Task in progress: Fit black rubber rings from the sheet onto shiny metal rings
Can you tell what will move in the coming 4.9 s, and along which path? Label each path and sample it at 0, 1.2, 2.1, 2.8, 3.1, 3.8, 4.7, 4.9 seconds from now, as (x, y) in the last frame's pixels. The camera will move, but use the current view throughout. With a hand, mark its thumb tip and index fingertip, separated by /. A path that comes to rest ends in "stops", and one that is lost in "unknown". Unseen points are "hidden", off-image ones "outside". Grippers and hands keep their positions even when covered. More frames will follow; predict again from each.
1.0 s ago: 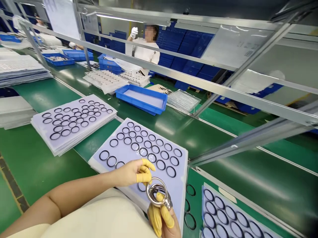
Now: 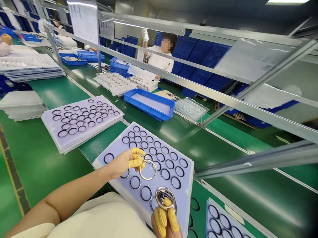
first stack of shiny metal rings: (166, 199) (158, 200) (155, 206) (159, 211) (165, 213) (161, 218) (161, 214) (164, 222)
left hand: (144, 160)/(143, 156) (150, 186)/(157, 177) (135, 193)/(143, 198) (144, 226)/outside (148, 221)/(152, 237) (157, 217)/(154, 218) (152, 205)/(155, 217) (155, 208)/(158, 222)
right hand: (170, 207)/(163, 213) (149, 211)/(141, 206) (138, 209)/(131, 203) outside/(139, 188) outside/(147, 188) outside/(151, 189) outside/(141, 229) outside/(143, 225)

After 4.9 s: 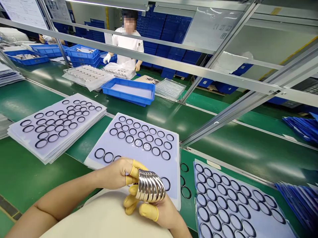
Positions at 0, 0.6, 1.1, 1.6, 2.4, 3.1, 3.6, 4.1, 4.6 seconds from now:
first stack of shiny metal rings: (151, 186) (150, 184) (158, 187) (156, 193) (157, 190) (160, 187) (157, 191) (153, 189) (161, 191)
left hand: (143, 179)/(147, 189) (132, 202)/(133, 199) (138, 189)/(147, 203) (152, 188)/(145, 191) (148, 181)/(150, 190) (133, 197)/(148, 200) (152, 188)/(149, 190) (148, 183)/(148, 194) (149, 179)/(151, 191)
right hand: (143, 212)/(132, 195) (139, 218)/(130, 185) (146, 229)/(143, 164) (138, 220)/(140, 170) (147, 220)/(132, 200) (139, 225)/(145, 165) (133, 217)/(140, 171) (144, 220)/(135, 191) (153, 229)/(138, 199)

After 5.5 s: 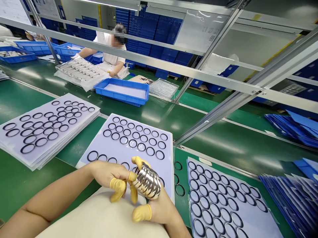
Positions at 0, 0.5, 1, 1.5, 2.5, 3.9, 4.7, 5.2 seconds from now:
first stack of shiny metal rings: (147, 182) (141, 181) (138, 179) (134, 170) (68, 161) (110, 160) (140, 160) (153, 164)
left hand: (122, 186)/(140, 199) (137, 175)/(132, 178) (130, 172)/(128, 182) (125, 165)/(128, 174) (71, 158)/(75, 157) (105, 160)/(112, 157) (122, 159)/(126, 156) (135, 162)/(136, 161)
right hand: (127, 226)/(131, 165) (122, 200)/(132, 160) (134, 198)/(129, 161) (140, 182)/(132, 174) (100, 147)/(98, 147) (108, 162)/(107, 165) (141, 163)/(139, 164) (153, 168)/(151, 166)

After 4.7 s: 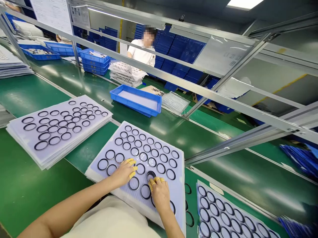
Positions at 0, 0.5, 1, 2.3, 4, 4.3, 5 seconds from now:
first stack of shiny metal rings: (151, 177) (164, 184) (173, 194) hidden hidden hidden hidden
second stack of shiny metal rings: hidden hidden hidden (118, 142) (144, 187) (151, 190) (169, 200)
shiny metal ring: (127, 146) (127, 146) (127, 146) (127, 146) (127, 146) (141, 172) (162, 199)
left hand: (134, 173)/(138, 170) (146, 178)/(147, 177) (146, 180)/(147, 177) (121, 143)/(121, 143) (127, 147)/(127, 149) (138, 156)/(140, 155) (158, 182)/(160, 177)
right hand: (152, 181)/(150, 181) (165, 189)/(162, 186) (172, 196)/(172, 191) (148, 185)/(147, 179) (151, 191)/(143, 191) (157, 198)/(151, 197) (175, 217)/(165, 211)

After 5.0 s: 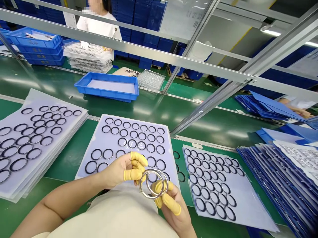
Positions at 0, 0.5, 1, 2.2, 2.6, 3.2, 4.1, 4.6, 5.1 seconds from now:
second stack of shiny metal rings: (158, 182) (161, 170) (167, 177) (177, 172) (186, 165) (187, 164) (164, 183) (171, 177) (174, 181)
shiny metal ring: (151, 184) (152, 174) (158, 175) hidden hidden hidden hidden hidden hidden
shiny metal ring: (122, 142) (122, 142) (122, 142) (122, 142) (122, 142) (122, 143) (156, 181) hidden hidden
left hand: (141, 174)/(145, 165) (141, 168)/(141, 166) (145, 169)/(148, 165) (146, 164)/(147, 161) (122, 153)/(123, 149) (122, 147)/(123, 148) (149, 166)/(149, 161) (144, 152)/(146, 149) (137, 145)/(138, 146)
right hand: (165, 198)/(157, 194) (159, 183)/(157, 186) (160, 189)/(158, 187) (174, 180)/(169, 173) (185, 165)/(185, 168) (188, 164)/(184, 163) (171, 195)/(162, 202) (176, 185)/(166, 181) (179, 188)/(172, 183)

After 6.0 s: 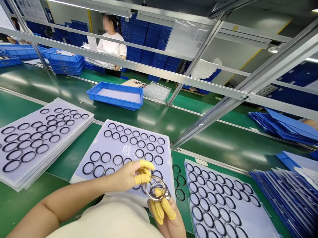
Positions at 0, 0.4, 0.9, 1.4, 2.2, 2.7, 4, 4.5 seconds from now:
second stack of shiny metal rings: (159, 188) (166, 192) (169, 191) (171, 193) (174, 187) (172, 180) (182, 184) (166, 183)
shiny metal ring: (140, 153) (140, 153) (156, 171) (163, 190) hidden hidden hidden hidden
shiny metal ring: (149, 157) (149, 157) (149, 157) (149, 157) (149, 155) (162, 174) hidden hidden
shiny metal ring: (158, 160) (158, 160) (158, 160) (158, 160) (158, 160) (158, 160) (165, 160) (160, 176)
left hand: (152, 176)/(154, 170) (138, 155)/(139, 158) (153, 159)/(153, 157) (160, 177)/(160, 170) (148, 158)/(149, 160) (161, 160)/(158, 158) (161, 157)/(163, 158) (156, 161)/(156, 158)
right hand: (165, 198)/(159, 199) (174, 198)/(169, 206) (173, 196)/(165, 197) (169, 206)/(160, 202) (179, 193)/(172, 191) (170, 183)/(163, 186) (188, 189)/(183, 195) (171, 192)/(164, 190)

